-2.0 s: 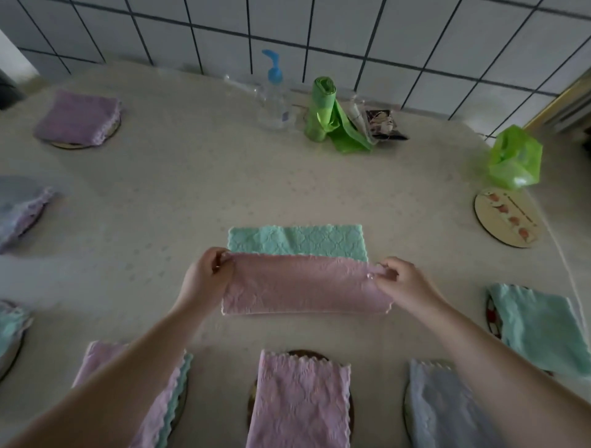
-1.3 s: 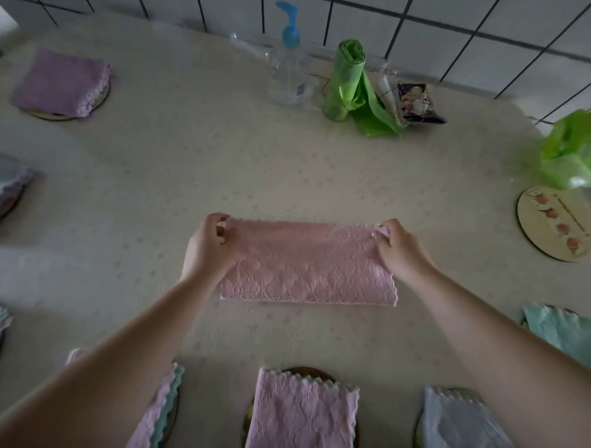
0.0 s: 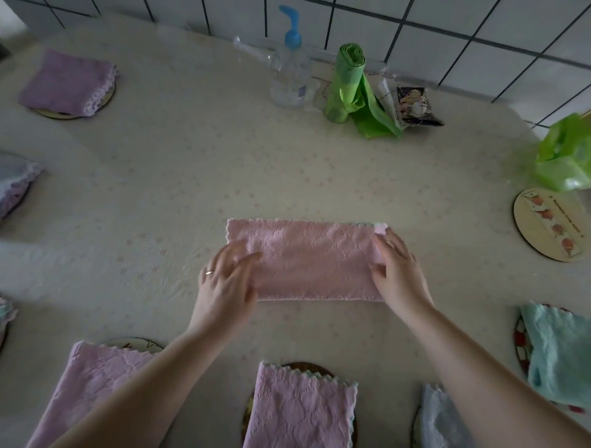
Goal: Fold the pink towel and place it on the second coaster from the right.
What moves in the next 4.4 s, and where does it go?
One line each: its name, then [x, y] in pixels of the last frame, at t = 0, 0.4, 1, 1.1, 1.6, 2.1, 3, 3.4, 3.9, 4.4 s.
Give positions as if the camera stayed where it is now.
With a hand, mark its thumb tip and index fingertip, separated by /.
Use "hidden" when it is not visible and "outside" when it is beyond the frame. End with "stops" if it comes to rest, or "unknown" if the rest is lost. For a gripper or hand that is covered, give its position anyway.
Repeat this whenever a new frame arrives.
pink towel with mint underside: [307, 260] [307, 261] [301, 260] [295, 259] [291, 256] [293, 261] [298, 273] stops
left hand: [249, 281]/[258, 253] [302, 276]/[297, 241] [295, 298]/[301, 297] [280, 291]/[285, 290] [248, 279]/[259, 272] [253, 284]/[262, 278] [265, 265]/[254, 256] [276, 264]/[274, 235] [273, 267]/[273, 237] [273, 251]/[271, 226]
right hand: [376, 266]/[376, 234] [329, 281]/[329, 258] [316, 234]/[303, 228] [325, 234]/[311, 225] [342, 278]/[328, 269] [338, 273]/[331, 276] [337, 272]/[341, 264] [330, 282]/[326, 243] [333, 272]/[332, 237] [329, 265]/[324, 236]

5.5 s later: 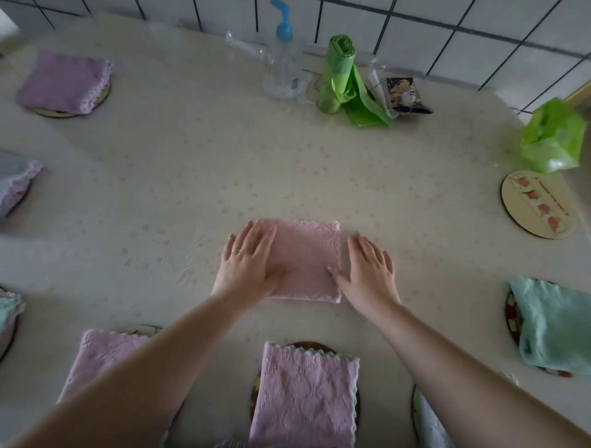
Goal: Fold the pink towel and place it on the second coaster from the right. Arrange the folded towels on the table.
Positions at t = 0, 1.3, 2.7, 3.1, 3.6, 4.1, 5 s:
pink towel with mint underside: [301, 260] [562, 293] [548, 202] stops
left hand: [286, 263]/[271, 222] [528, 288]/[543, 271] [530, 219]/[525, 191] [501, 259]/[496, 248] [526, 325]/[522, 339] [549, 348]/[532, 361] [573, 419]/[545, 359]
right hand: [331, 262]/[352, 230] outside [557, 239]/[563, 205] outside/[590, 261] [577, 315]/[588, 325] outside [581, 405]/[569, 363]

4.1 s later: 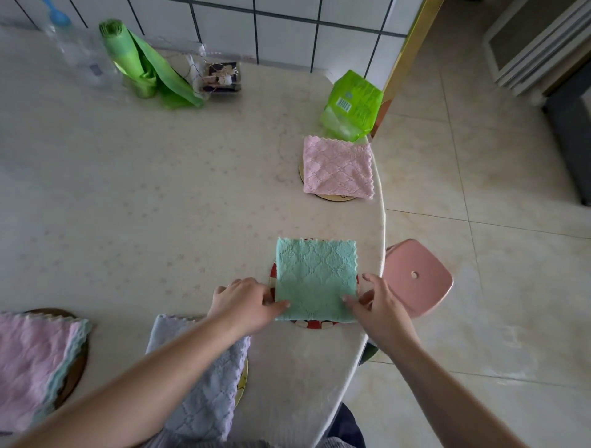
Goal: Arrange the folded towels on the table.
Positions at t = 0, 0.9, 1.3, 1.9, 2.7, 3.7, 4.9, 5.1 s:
gray folded towel: [201, 383] [201, 383] [201, 383] [196, 369] [193, 367] [202, 371] stops
pink folded towel: [37, 368] [37, 368] [37, 368] [37, 368] [37, 368] [48, 362] [42, 365] [50, 364]
left hand: [290, 299]/[263, 312] [299, 365]/[299, 312] [189, 321]/[193, 302] [153, 366]/[157, 315] [148, 421]/[176, 358] outside outside outside
right hand: [343, 295]/[359, 279] [315, 352]/[330, 316] [271, 375]/[280, 337] [226, 389]/[232, 344] [186, 416]/[200, 369] [55, 370]/[60, 360] outside/[40, 345] outside

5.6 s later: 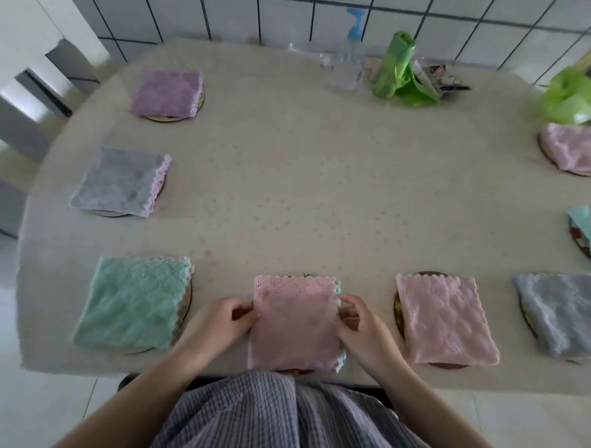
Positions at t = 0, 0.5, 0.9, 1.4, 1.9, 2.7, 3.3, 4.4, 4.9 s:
left hand: [260, 309]/[255, 316] [269, 309]/[257, 301] [278, 350]/[288, 300] [167, 270]/[172, 258] [103, 284]/[102, 279] [110, 275]/[102, 267] [110, 328]/[131, 281] [111, 157]/[104, 157] [110, 153]/[101, 154]
right hand: [334, 322]/[332, 298] [332, 324]/[329, 289] [319, 350]/[307, 302] [312, 298]/[292, 290] [172, 307]/[165, 280] [162, 303]/[170, 276] [140, 323]/[170, 279] [145, 196]/[151, 200] [149, 190]/[155, 191]

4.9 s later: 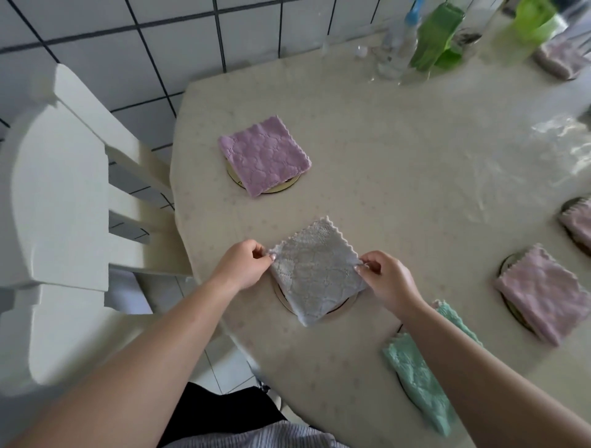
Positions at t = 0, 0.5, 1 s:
left hand: [273, 253]/[264, 259] [241, 166]/[240, 152] [263, 178]/[241, 141]
right hand: [356, 265]/[358, 263] [293, 213]/[294, 186] [289, 191]/[294, 155]

